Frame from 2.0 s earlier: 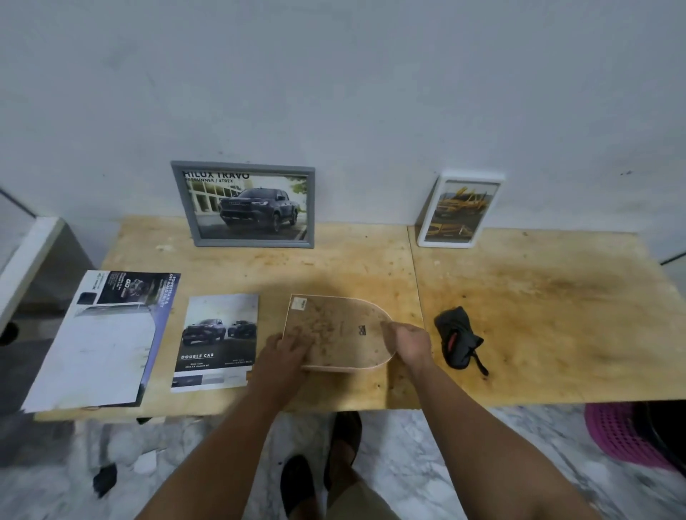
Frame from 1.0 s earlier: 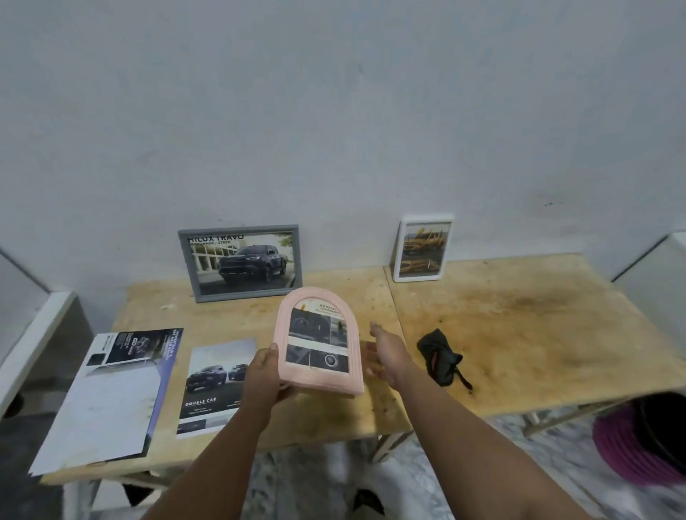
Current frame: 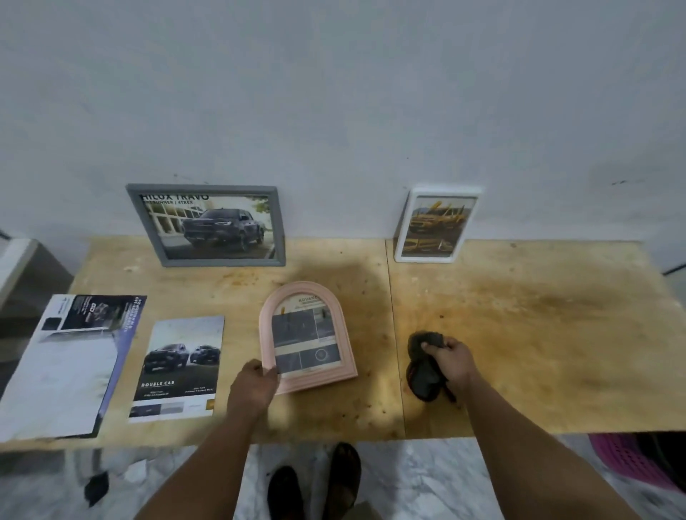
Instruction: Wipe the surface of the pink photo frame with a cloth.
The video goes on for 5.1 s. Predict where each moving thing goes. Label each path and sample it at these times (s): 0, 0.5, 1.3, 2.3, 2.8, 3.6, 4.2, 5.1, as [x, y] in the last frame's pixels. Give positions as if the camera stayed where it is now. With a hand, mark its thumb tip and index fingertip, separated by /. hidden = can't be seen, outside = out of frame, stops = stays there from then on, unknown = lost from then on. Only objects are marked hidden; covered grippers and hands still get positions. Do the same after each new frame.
black cloth: [426, 367] [391, 343] [330, 351] [270, 328] [276, 338] [273, 360] [273, 338] [287, 320]
left hand: [275, 370]/[269, 373] [281, 378]/[263, 367] [300, 397]/[270, 342] [292, 387]/[264, 344] stops
right hand: [425, 347]/[430, 352] [391, 322]/[380, 321] [337, 339]/[324, 341] [284, 330]/[283, 323] [289, 329]/[282, 325] [289, 364]/[282, 362] [288, 327]/[281, 319] [302, 308]/[296, 305]

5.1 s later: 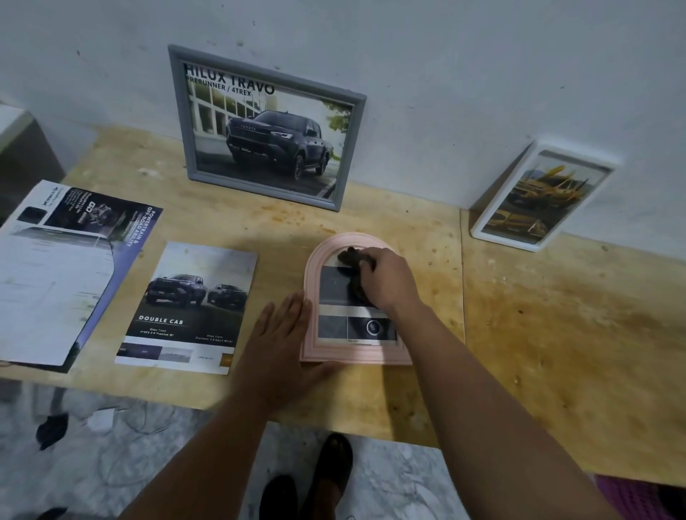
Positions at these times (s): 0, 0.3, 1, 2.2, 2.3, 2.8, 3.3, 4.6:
black cloth: [353, 270] [347, 294] [383, 272] [372, 274] [372, 281] [363, 322] [362, 279] [350, 310]
right hand: [364, 263]/[353, 259] [362, 289]/[355, 287] [394, 263]/[384, 253] [386, 307]/[372, 270] [381, 320]/[375, 278] [379, 344]/[360, 317] [377, 313]/[364, 277] [372, 301]/[345, 297]

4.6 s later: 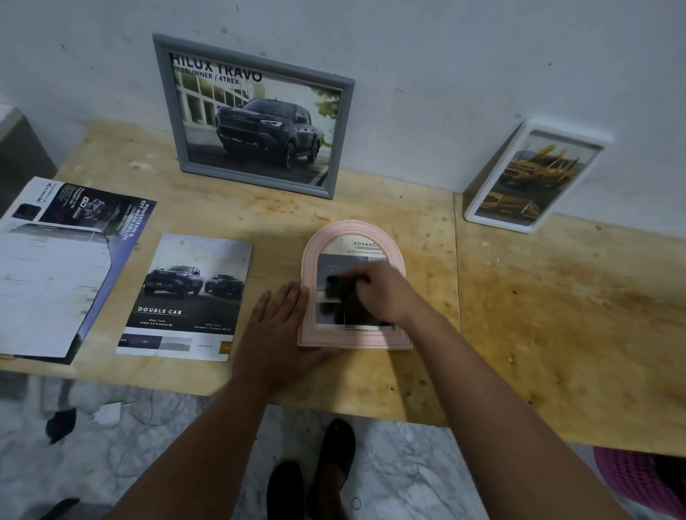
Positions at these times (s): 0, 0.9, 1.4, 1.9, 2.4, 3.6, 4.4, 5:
black cloth: [345, 295] [352, 271] [321, 284] [322, 241] [332, 251] [319, 318] [368, 266] [322, 322]
right hand: [366, 285]/[340, 282] [375, 261]/[351, 250] [341, 286]/[321, 285] [334, 254]/[319, 242] [346, 264]/[329, 251] [332, 328]/[312, 323] [384, 276]/[371, 259] [324, 319]/[327, 327]

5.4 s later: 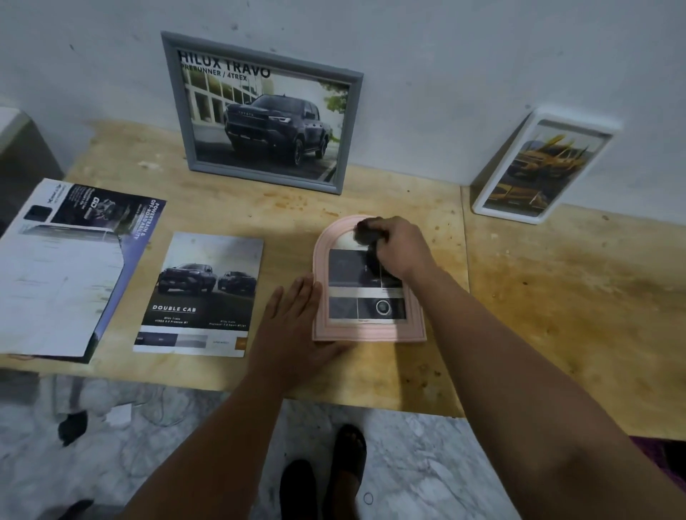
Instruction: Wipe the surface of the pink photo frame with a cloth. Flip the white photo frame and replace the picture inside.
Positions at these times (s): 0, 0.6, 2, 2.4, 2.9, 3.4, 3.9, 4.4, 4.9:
pink arched photo frame: [367, 282] [367, 281] [377, 280] [377, 282] [430, 192] [436, 146] [428, 146] stops
black cloth: [370, 242] [366, 253] [522, 323] [534, 335] stops
white photo frame: [544, 166] [544, 166] [544, 166] [544, 166] [544, 166] [544, 166] [544, 166] [546, 167] [556, 184]
yellow picture with car safety print on reverse: [544, 167] [544, 167] [544, 167] [544, 167] [544, 167] [544, 167] [544, 167] [547, 167] [560, 183]
left hand: [348, 339]/[313, 283] [347, 338]/[313, 283] [353, 303]/[332, 290] [337, 268]/[330, 278] [383, 170]/[391, 176] [408, 149]/[395, 120] [403, 173]/[371, 147] [528, 197]/[508, 162] [535, 177]/[529, 165]
right hand: [384, 242]/[365, 228] [381, 251]/[363, 241] [551, 304]/[550, 283] [425, 290]/[421, 282] [480, 222]/[473, 220] [469, 185]/[466, 165] [469, 195]/[476, 177] [586, 197]/[575, 191] [628, 161]/[602, 172]

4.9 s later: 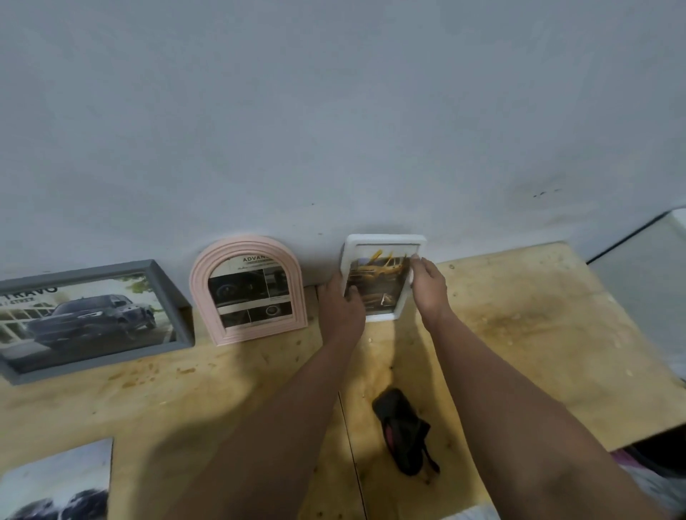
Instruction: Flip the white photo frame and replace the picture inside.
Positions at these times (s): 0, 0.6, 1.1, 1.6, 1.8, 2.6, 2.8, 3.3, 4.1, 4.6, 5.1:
white photo frame: [379, 278] [315, 390] [239, 464] [238, 464] [238, 464] [216, 481] [221, 478] [225, 477] [229, 470] [223, 475] [215, 484]
brown frame backing board: hidden [315, 363] [249, 439] [254, 441] [258, 440] [267, 434] [267, 434] [324, 381] [358, 354] [356, 346] [361, 343]
yellow picture with car safety print on reverse: [379, 279] hidden hidden hidden hidden hidden hidden [231, 466] stops
left hand: [351, 287]/[347, 273] [322, 437]/[337, 400] outside/[274, 489] outside/[192, 464] outside/[184, 460] outside/[154, 466] outside/[161, 461] [199, 518]/[169, 460] outside/[175, 464] [166, 517]/[172, 462] outside/[165, 484]
right hand: [415, 256]/[408, 260] [364, 336]/[360, 359] [295, 407]/[297, 425] [282, 429]/[287, 399] [264, 442]/[286, 403] [250, 440]/[281, 402] [263, 408]/[278, 427] [333, 366]/[334, 372] [333, 386]/[336, 368] [343, 419]/[327, 372] [259, 455]/[269, 425]

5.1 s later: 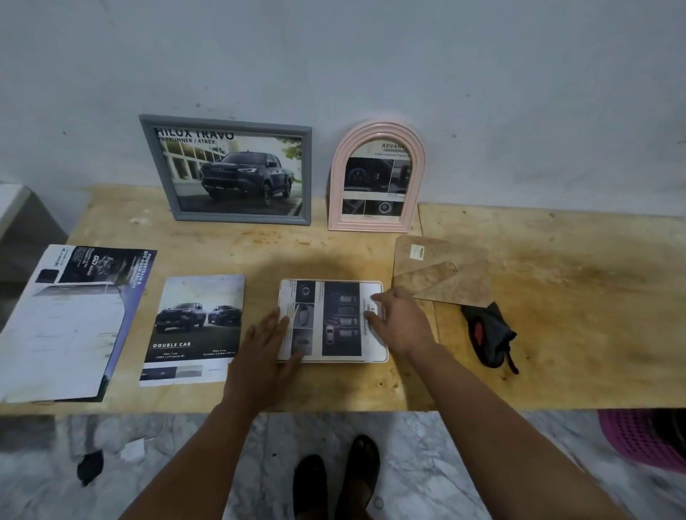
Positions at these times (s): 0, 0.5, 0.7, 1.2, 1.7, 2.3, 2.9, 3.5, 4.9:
white photo frame: [332, 321] [332, 321] [332, 322] [335, 337] [333, 323] stops
yellow picture with car safety print on reverse: [332, 321] [331, 321] [330, 319] [341, 306] [158, 305] [54, 337] stops
Double Cab truck picture: [195, 328] [195, 328] [195, 328] [195, 328] [195, 328] [195, 328] [192, 337] [270, 286] [332, 319]
left hand: [300, 350]/[285, 317] [293, 353]/[280, 321] [293, 354]/[280, 321] [289, 342]/[269, 312] [105, 360]/[110, 353] [16, 393]/[9, 403] [185, 365]/[163, 343] [202, 306]/[203, 300] [288, 332]/[281, 306]
right hand: [367, 312]/[373, 296] [347, 318]/[377, 295] [350, 316]/[374, 294] [378, 288]/[375, 278] [211, 278]/[205, 260] [101, 290]/[104, 281] [199, 304]/[203, 280] [326, 267]/[322, 270] [379, 325]/[379, 296]

